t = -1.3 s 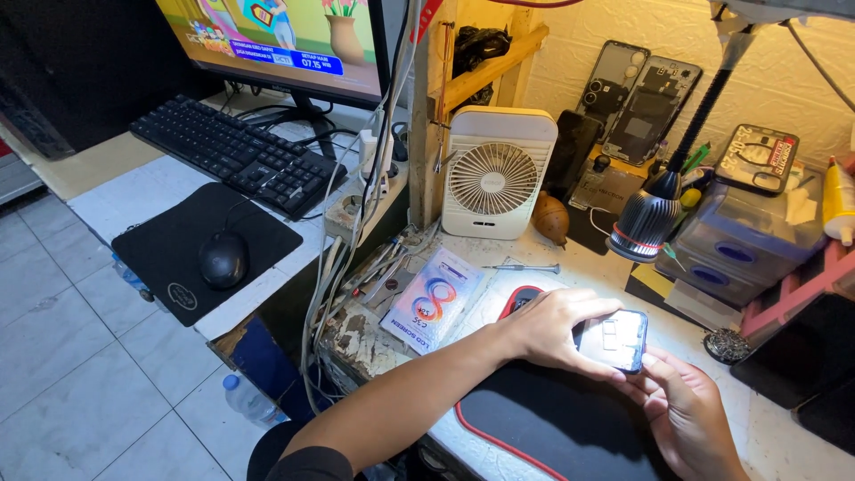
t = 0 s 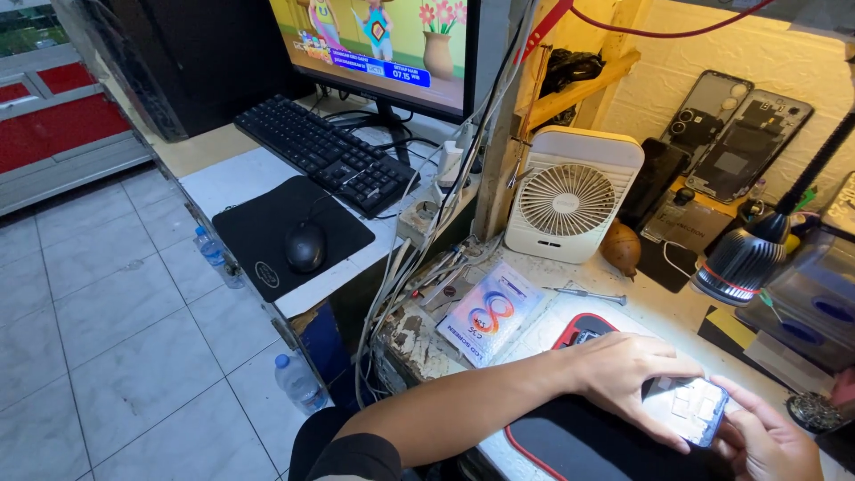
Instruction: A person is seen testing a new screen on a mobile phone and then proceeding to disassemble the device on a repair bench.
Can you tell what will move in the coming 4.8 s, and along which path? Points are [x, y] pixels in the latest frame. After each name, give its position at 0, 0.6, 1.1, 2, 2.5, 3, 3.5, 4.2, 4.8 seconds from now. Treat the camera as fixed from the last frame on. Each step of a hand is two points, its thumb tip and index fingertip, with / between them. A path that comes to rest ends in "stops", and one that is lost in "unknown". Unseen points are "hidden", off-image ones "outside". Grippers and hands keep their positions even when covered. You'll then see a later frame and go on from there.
blue smartphone with lit screen: [672, 404] [669, 416] [663, 421] [704, 363] [661, 333] [651, 333] [660, 338] [675, 355] [684, 362]
left hand: [672, 447]/[698, 380] [668, 459]/[696, 397] [665, 470]/[696, 404] [674, 328]/[660, 290] [680, 337]/[661, 319] [675, 352]/[653, 304] [676, 352]/[657, 297] [683, 374]/[673, 310] [696, 406]/[683, 315]
right hand: [728, 412]/[710, 383] [728, 416]/[704, 403] [721, 424]/[693, 411] [781, 412]/[768, 401] [676, 407]/[681, 383] [668, 411]/[676, 391] [677, 409]/[682, 398] [686, 403]/[685, 422] [697, 406]/[688, 436]

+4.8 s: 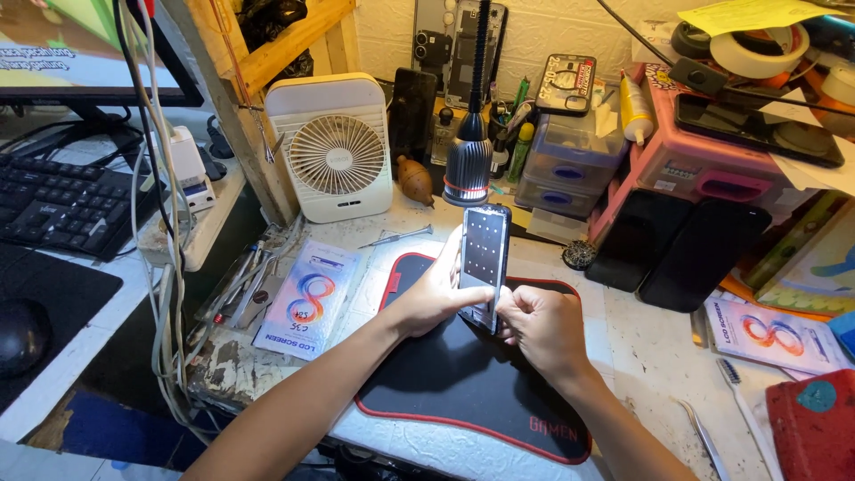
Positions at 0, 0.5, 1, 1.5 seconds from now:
blue smartphone with lit screen: [482, 266] [489, 272] [503, 290] [502, 293]
left hand: [499, 299]/[472, 225] [514, 325]/[493, 225] [536, 359]/[520, 242] [521, 332]/[513, 242]
right hand: [501, 298]/[503, 325] [491, 303]/[519, 251] [520, 297]/[527, 234] [534, 284]/[527, 255]

